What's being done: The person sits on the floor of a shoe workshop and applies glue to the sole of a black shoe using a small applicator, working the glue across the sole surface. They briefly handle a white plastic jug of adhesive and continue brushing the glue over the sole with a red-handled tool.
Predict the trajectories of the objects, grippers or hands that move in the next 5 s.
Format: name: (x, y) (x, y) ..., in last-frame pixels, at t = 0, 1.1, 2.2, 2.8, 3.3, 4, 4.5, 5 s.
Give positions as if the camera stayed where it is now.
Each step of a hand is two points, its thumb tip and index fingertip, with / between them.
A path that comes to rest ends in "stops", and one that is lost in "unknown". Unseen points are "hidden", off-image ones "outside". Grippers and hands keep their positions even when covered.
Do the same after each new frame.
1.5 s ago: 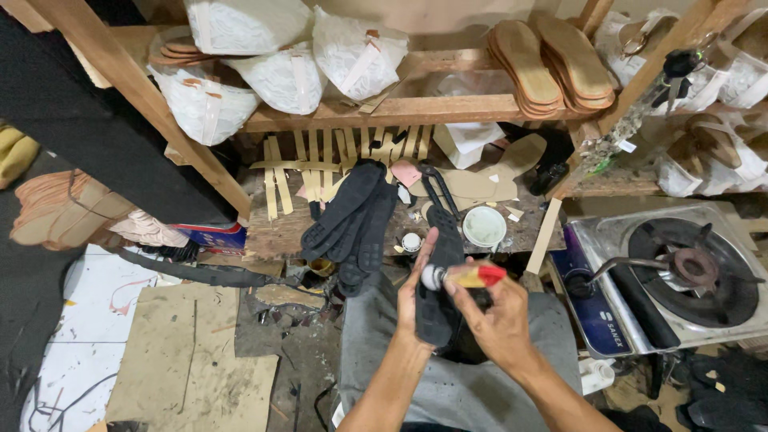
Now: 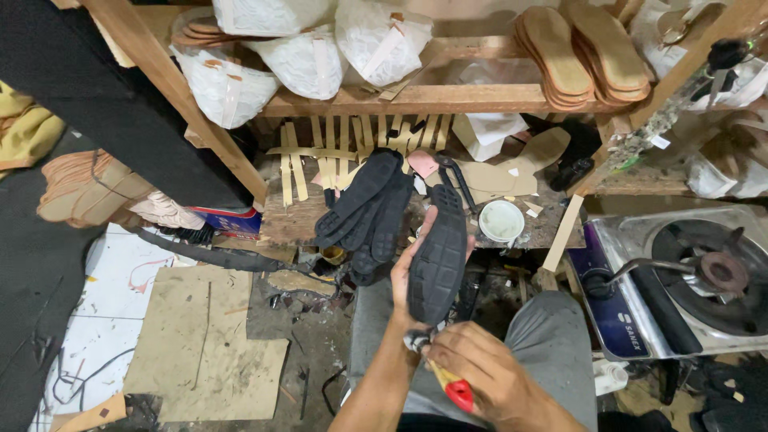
black rubber shoe sole: (438, 257) (427, 241) (393, 287) (409, 304) (443, 291) (440, 313) (434, 316) (438, 326)
red-tipped glue brush: (442, 371) (465, 336) (539, 212) (537, 216) (444, 344) (486, 278) (474, 302) (505, 248)
left hand: (419, 241)/(436, 207) (394, 234)/(413, 194) (372, 272)/(394, 231) (388, 285)/(410, 238) (398, 247)/(443, 222) (389, 260)/(451, 233) (386, 263)/(453, 237) (388, 266)/(457, 242)
right hand: (437, 367)/(436, 342) (450, 329)/(460, 318) (528, 214)/(535, 208) (519, 219)/(526, 213) (432, 347)/(433, 331) (468, 292)/(471, 281) (462, 295)/(466, 282) (485, 263)/(487, 252)

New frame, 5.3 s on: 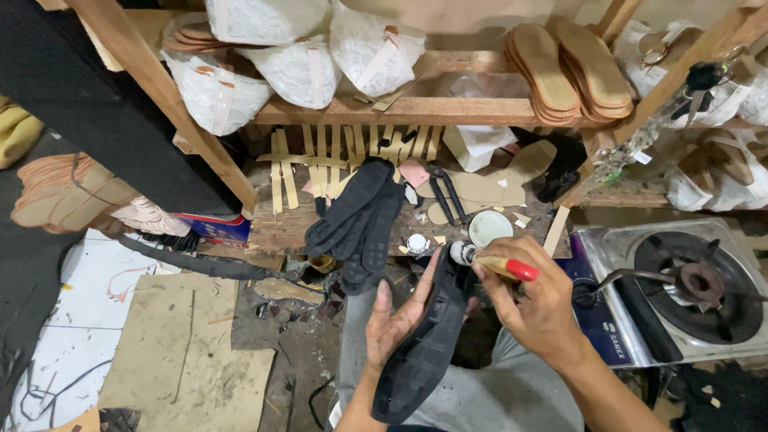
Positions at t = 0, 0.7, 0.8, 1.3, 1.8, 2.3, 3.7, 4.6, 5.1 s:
black rubber shoe sole: (426, 336) (427, 353) (427, 349) (423, 348) (388, 353) (377, 357) (400, 344) stops
red-tipped glue brush: (494, 263) (478, 287) (481, 281) (485, 263) (520, 219) (512, 228) (485, 293) (447, 325) (478, 284)
left hand: (377, 278)/(447, 251) (421, 289)/(444, 264) (419, 290)/(440, 267) (413, 294)/(433, 271) (373, 298)/(399, 278) (379, 303)/(392, 282) (396, 289)/(416, 257) (407, 295)/(428, 264) (397, 293)/(417, 261)
right hand: (479, 272)/(484, 261) (459, 295)/(466, 286) (460, 288)/(464, 279) (469, 272)/(470, 259) (506, 223)/(516, 217) (501, 231)/(509, 226) (468, 305)/(470, 292) (439, 321)/(443, 304) (466, 286)/(472, 275)

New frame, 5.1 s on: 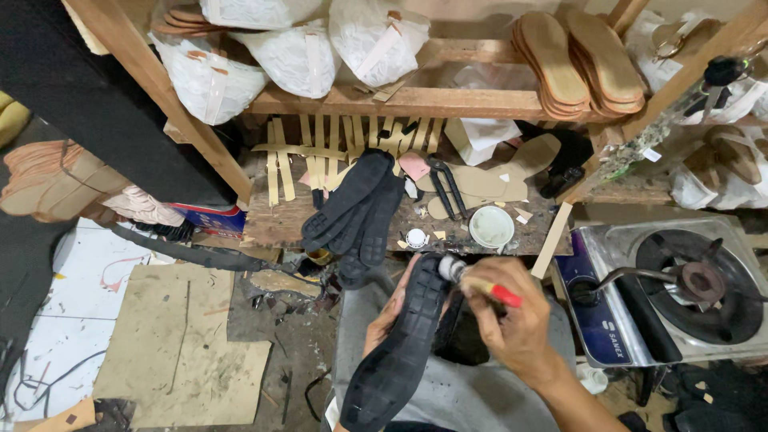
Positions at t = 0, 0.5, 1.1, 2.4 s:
black rubber shoe sole: (402, 344) (378, 337) (401, 305) (407, 274)
red-tipped glue brush: (480, 283) (512, 218) (508, 246) (417, 392)
left hand: (397, 291)/(417, 258) (364, 306)/(385, 270) (368, 302)/(405, 257) (377, 270)/(402, 223)
right hand: (468, 286)/(474, 275) (501, 220)/(512, 212) (491, 250)/(493, 243) (417, 381)/(418, 367)

